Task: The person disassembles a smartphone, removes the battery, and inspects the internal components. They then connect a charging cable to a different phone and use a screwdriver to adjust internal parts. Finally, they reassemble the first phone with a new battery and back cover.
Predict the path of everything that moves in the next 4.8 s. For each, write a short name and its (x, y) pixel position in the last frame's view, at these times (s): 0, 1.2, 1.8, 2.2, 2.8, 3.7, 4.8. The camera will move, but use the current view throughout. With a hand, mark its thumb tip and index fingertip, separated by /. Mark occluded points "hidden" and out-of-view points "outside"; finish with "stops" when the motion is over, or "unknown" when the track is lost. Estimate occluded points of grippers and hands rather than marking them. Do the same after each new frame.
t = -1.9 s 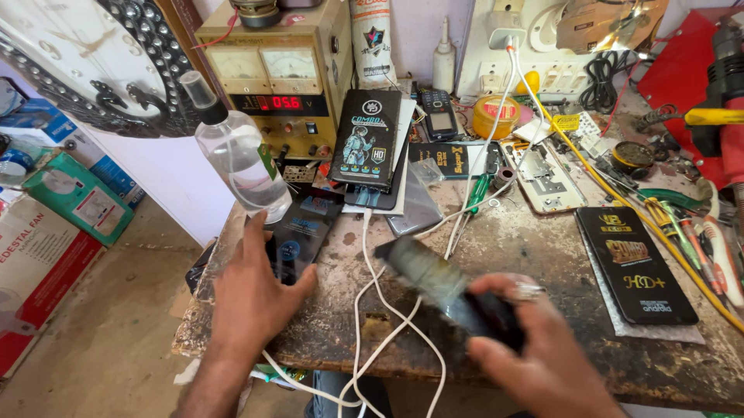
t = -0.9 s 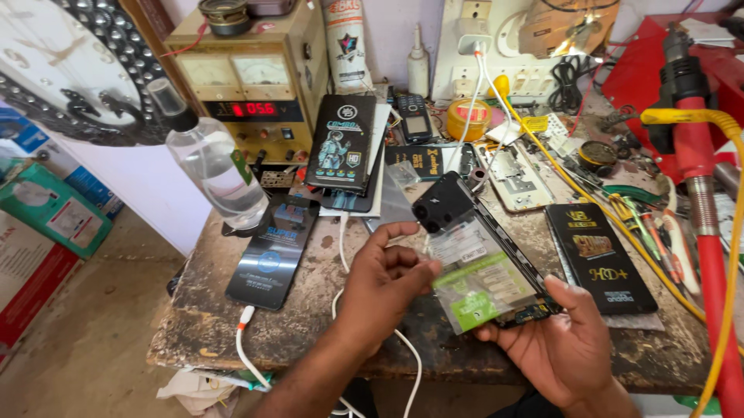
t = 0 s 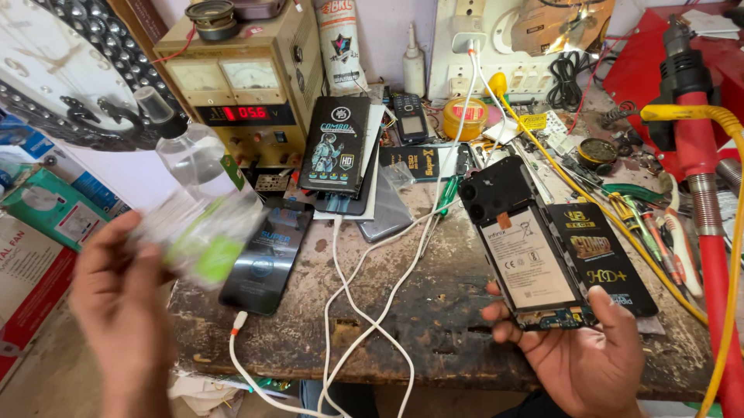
opened smartphone with exposed battery: (523, 246) (547, 249) (666, 264) (543, 248) (472, 282) (492, 288) (475, 286)
clear plastic packet with green label: (203, 238) (205, 265) stops
white charging cable: (395, 288) (395, 288) (395, 289) (398, 242) (351, 259) stops
left hand: (151, 252)/(143, 222) (351, 296)/(345, 257) (517, 370)/(497, 265) (445, 330)/(423, 252) (438, 275)/(445, 256) (483, 336)/(479, 258) (487, 215)/(498, 206)
right hand: (602, 285)/(519, 258) (553, 304)/(552, 271) (726, 286)/(611, 233) (548, 286)/(520, 220) (477, 327)/(465, 256) (473, 173)/(479, 157) (534, 221)/(532, 207)

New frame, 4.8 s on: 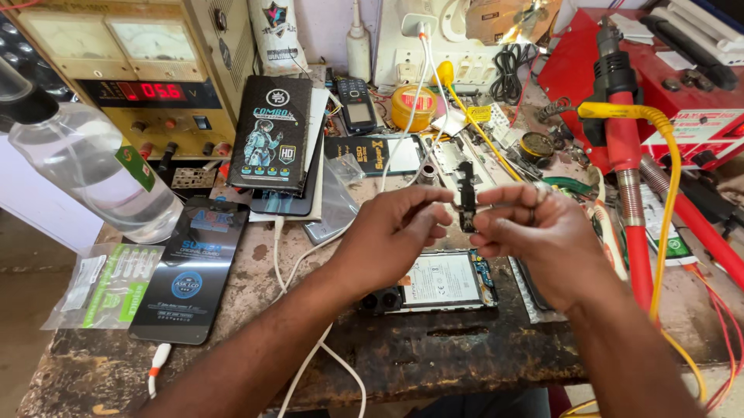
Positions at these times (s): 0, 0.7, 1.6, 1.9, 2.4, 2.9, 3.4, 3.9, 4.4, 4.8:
small black phone speaker cover: (466, 196) (460, 230) (424, 204) (412, 194) (410, 188) (415, 204) (414, 213) (413, 212) (415, 209) (421, 183)
left hand: (442, 212)/(451, 202) (458, 226)/(453, 224) (425, 202)/(416, 204) (410, 189)/(399, 186) (407, 184)/(394, 175) (409, 194)/(399, 175) (410, 200)/(400, 177) (410, 201)/(402, 178) (409, 196)/(401, 171) (420, 185)/(403, 164)
right hand: (486, 217)/(483, 202) (483, 253)/(470, 236) (447, 212)/(438, 211) (449, 204)/(441, 202) (442, 234)/(441, 225) (442, 213)/(439, 206) (433, 225)/(433, 213) (431, 231)/(436, 217) (437, 223)/(441, 212) (460, 192)/(460, 182)

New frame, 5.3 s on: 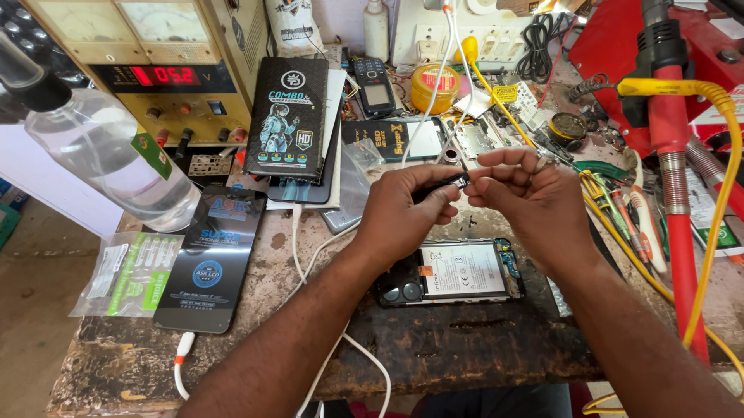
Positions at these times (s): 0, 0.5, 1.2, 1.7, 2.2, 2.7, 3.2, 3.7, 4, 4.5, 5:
small black phone speaker cover: (442, 186) (443, 190) (438, 179) (447, 177) (461, 177) (435, 162) (424, 153) (424, 151) (423, 152) (464, 195) (524, 225)
left hand: (453, 189)/(461, 172) (453, 190)/(464, 178) (449, 183)/(458, 173) (455, 189)/(462, 169) (456, 195)/(468, 164) (436, 178)/(443, 148) (426, 168)/(429, 139) (423, 165)/(428, 139) (422, 165)/(426, 140) (469, 205)/(476, 188) (492, 274)/(475, 219)
right hand: (481, 184)/(482, 165) (469, 197)/(471, 185) (478, 207)/(485, 202) (471, 180)/(473, 161) (488, 180)/(485, 171) (488, 204)/(490, 194) (489, 299)/(485, 285) (510, 294)/(509, 280) (494, 313)/(490, 297) (564, 248)/(577, 218) (543, 239)/(549, 226)

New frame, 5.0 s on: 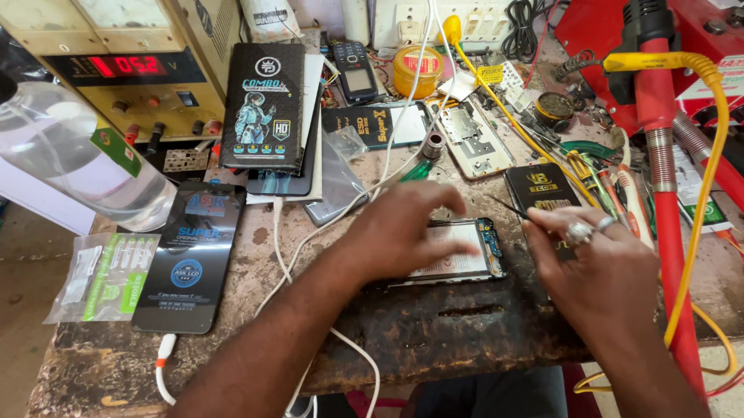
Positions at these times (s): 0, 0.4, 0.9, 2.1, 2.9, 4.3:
opened smartphone with exposed battery: (435, 255) (452, 249) (457, 239) (456, 223) (445, 250) (450, 242)
small black phone speaker cover: (511, 209) (503, 241) (501, 231) (513, 227) (487, 255) (504, 258)
left hand: (480, 261)/(462, 205) (475, 305)/(456, 216) (479, 282)/(476, 194) (478, 275)/(507, 214) (459, 294)/(486, 243) (473, 291)/(504, 243)
right hand: (531, 222)/(536, 210) (507, 268)/(516, 265) (516, 260)/(528, 236) (520, 254)/(528, 242) (568, 143)/(559, 134) (540, 236)/(547, 227)

